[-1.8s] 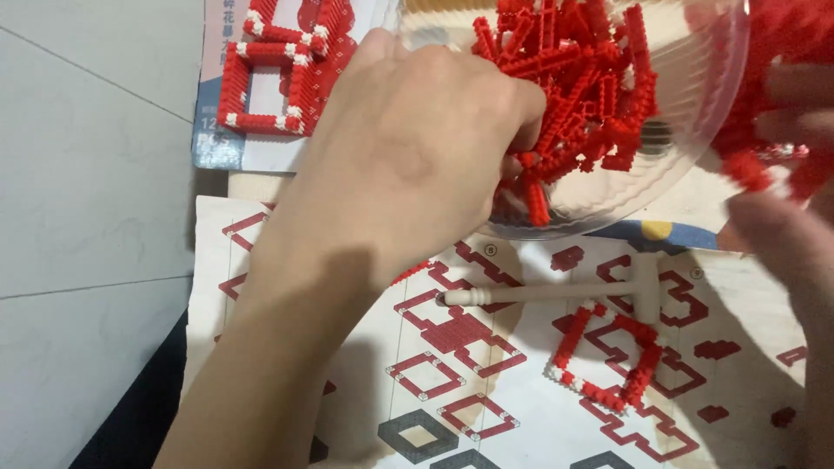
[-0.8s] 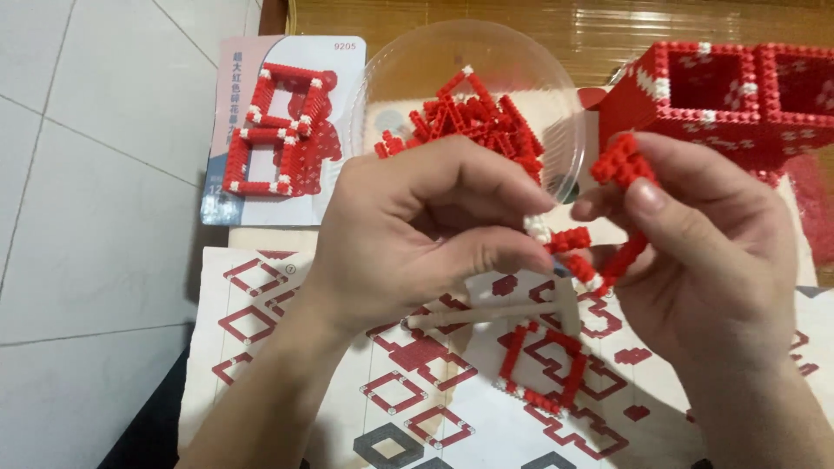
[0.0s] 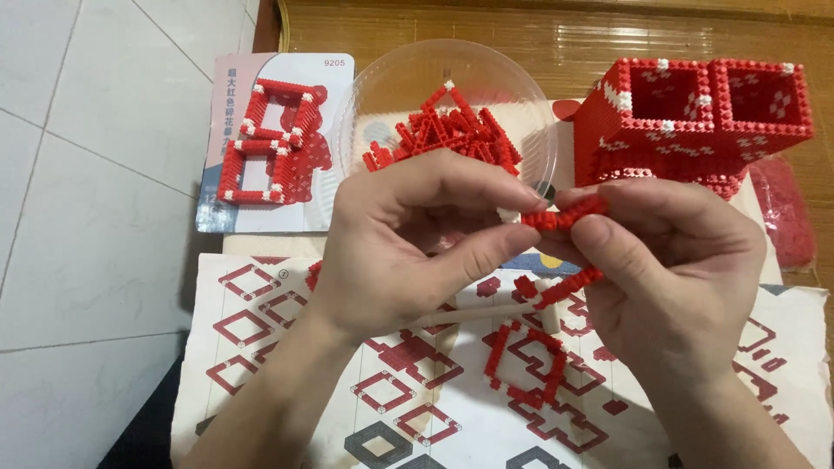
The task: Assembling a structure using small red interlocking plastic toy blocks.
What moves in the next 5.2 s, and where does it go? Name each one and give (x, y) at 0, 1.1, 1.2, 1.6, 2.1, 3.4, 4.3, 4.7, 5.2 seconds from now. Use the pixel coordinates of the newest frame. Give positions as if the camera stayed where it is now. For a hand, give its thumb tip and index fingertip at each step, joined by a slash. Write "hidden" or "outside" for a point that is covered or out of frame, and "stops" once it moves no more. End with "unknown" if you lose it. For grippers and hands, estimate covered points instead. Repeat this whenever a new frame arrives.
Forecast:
partly built red block frame: (576, 241) (571, 236) (569, 237) (573, 243) (568, 232) (566, 216) (584, 232) (594, 243) (590, 241)
small red and white block piece: (528, 219) (546, 226) (546, 226) (542, 227) (545, 218) (529, 203) (546, 227) (559, 247) (553, 239)
left hand: (531, 237)/(530, 196) (535, 240)/(540, 208) (535, 238)/(539, 205) (544, 245)/(539, 193) (538, 234)/(538, 182) (526, 226)/(521, 172) (544, 250)/(539, 195) (543, 265)/(541, 217) (542, 255)/(534, 209)
right hand: (588, 224)/(606, 197) (597, 227)/(623, 206) (596, 224)/(620, 205) (604, 224)/(622, 203) (594, 221)/(618, 205) (589, 199)/(617, 178) (616, 215)/(644, 197) (621, 241)/(660, 220) (618, 239)/(656, 224)

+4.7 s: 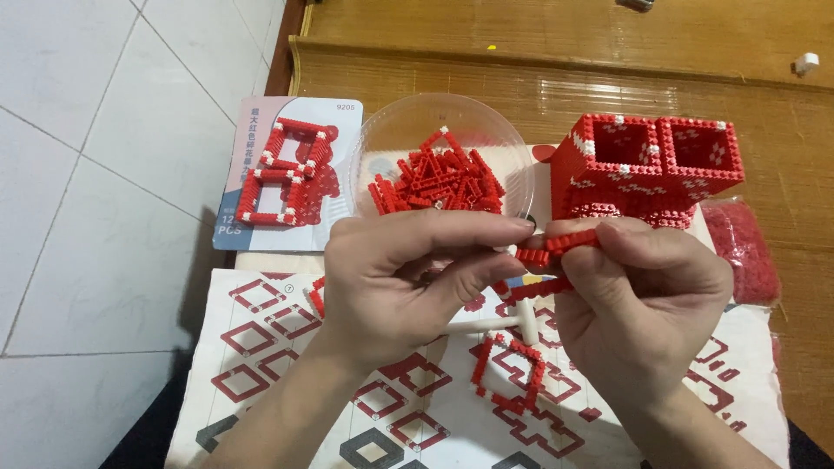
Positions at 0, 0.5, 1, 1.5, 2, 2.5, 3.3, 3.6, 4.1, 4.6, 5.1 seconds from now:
partly built red block frame: (558, 258) (554, 256) (566, 270) (571, 285) (567, 283) (567, 282) (550, 259) (535, 244) (550, 230) (547, 229) (570, 237)
small red and white block piece: (525, 254) (521, 248) (526, 252) (530, 264) (527, 262) (527, 265) (514, 239) (500, 223) (508, 218) (502, 230) (489, 229)
left hand: (514, 267)/(512, 232) (513, 261)/(507, 225) (524, 266)/(517, 223) (522, 280)/(519, 234) (527, 283)/(519, 234) (519, 284)/(517, 236) (514, 251)/(509, 213) (510, 243)/(503, 202) (502, 222)/(509, 202) (503, 234)/(506, 215) (487, 236)/(501, 222)
right hand: (579, 257)/(606, 239) (576, 255)/(602, 242) (585, 252)/(605, 234) (595, 269)/(615, 250) (596, 266)/(615, 248) (589, 267)/(614, 245) (567, 240)/(583, 227) (552, 228)/(568, 220) (522, 221)/(559, 179) (536, 228)/(560, 186) (563, 223)/(585, 186)

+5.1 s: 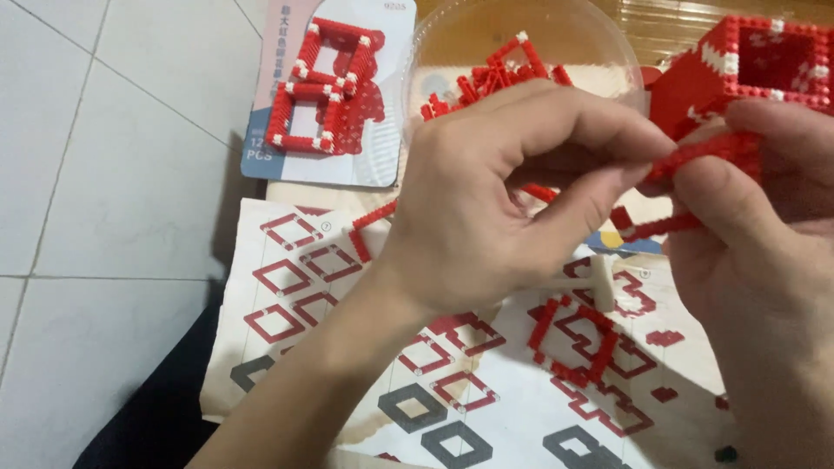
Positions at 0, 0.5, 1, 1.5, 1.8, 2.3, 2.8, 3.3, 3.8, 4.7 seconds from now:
partly built red block frame: (697, 180) (689, 175) (694, 183) (696, 186) (705, 182) (677, 191) (545, 317) (649, 194) (696, 175) (671, 149)
small red and white block piece: (624, 156) (601, 155) (600, 157) (612, 150) (610, 154) hidden hidden hidden hidden hidden
left hand: (624, 166)/(660, 144) (606, 173)/(625, 140) (596, 166)/(618, 151) (596, 158)/(620, 136) (600, 161)/(622, 141) (555, 104)/(545, 111) (497, 178)/(477, 185) (499, 142)/(496, 161) (434, 174)/(467, 195) (438, 178)/(467, 195)
right hand: (692, 161)/(737, 109) (691, 169)/(721, 106) (693, 168)/(689, 117) (670, 180)/(668, 146) (665, 184)/(719, 113) (598, 196)/(598, 180) (523, 309)/(501, 281) (611, 170)/(636, 98) (698, 127)/(664, 104) (691, 111)/(655, 75)

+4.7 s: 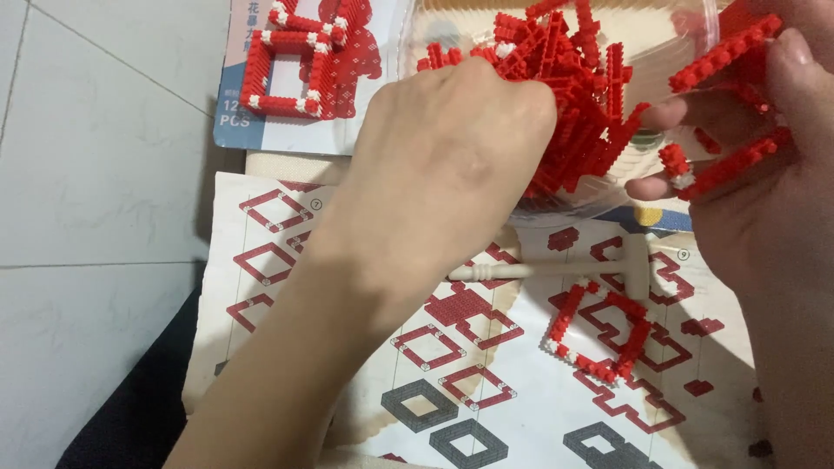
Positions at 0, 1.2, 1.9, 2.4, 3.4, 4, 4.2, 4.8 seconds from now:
partly built red block frame: (732, 107) (768, 149) (775, 164) (779, 164) (767, 173) (763, 170) (755, 164) (782, 140)
small red block piece: hidden (789, 86) (803, 108) (794, 117) (762, 135) (747, 125) (742, 117) hidden
left hand: (445, 146)/(481, 166) (758, 107)/(786, 60) (750, 136)/(781, 94) (740, 137)/(780, 101) (699, 160)/(735, 121) (698, 160)/(724, 117) (699, 152)/(720, 109) (668, 116)/(765, 91)
right hand: (772, 55)/(715, 14) (751, 136)/outside (781, 143)/outside (784, 147)/outside (770, 158)/outside (753, 143)/outside (741, 138)/outside (733, 118)/(787, 32)

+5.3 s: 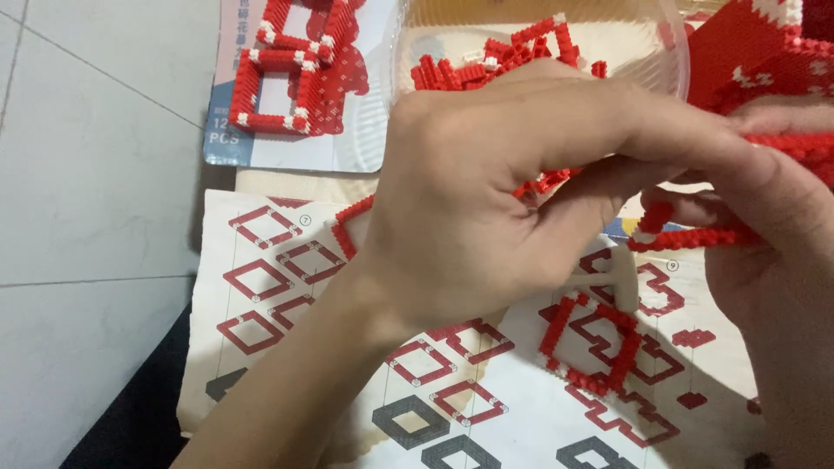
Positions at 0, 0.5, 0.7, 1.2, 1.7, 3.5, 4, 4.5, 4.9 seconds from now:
partly built red block frame: (743, 189) (721, 208) (726, 219) (724, 192) (724, 195) outside outside outside outside
left hand: (620, 158)/(691, 135) (610, 151)/(660, 117) (614, 169)/(658, 135) (623, 168)/(655, 124) (650, 156)/(682, 90) (628, 257)/(624, 251) outside unknown
right hand: (737, 151)/(704, 129) (730, 163)/(724, 117) (724, 165)/(714, 128) (756, 145)/(689, 87) (737, 144)/(666, 133) (765, 156)/(800, 108) outside outside (814, 123)/outside

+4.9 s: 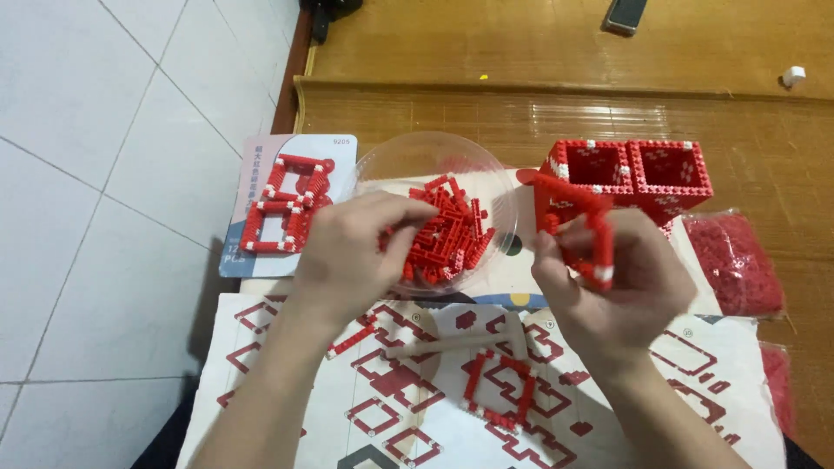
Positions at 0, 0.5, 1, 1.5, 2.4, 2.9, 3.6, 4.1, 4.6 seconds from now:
partly built red block frame: (577, 224) (555, 194) (541, 187) (536, 190) (531, 188) (534, 187) (534, 186) (544, 175) (544, 180)
small white block piece: hidden hidden hidden hidden hidden hidden (486, 221) (418, 199) hidden
left hand: (407, 221)/(433, 208) (412, 243)/(419, 245) (416, 238)/(416, 237) (403, 228)/(407, 235) (402, 216)/(408, 234) (401, 216)/(407, 230) (473, 226)/(484, 224) (411, 195)/(412, 209) (386, 192)/(403, 204)
right hand: (548, 231)/(570, 233) (534, 221)/(547, 188) (541, 215)/(576, 156) (537, 216)/(571, 156) (536, 219)/(565, 156) (528, 225)/(567, 154) (511, 234)/(566, 154) (527, 220)/(579, 153) (525, 221)/(577, 154)

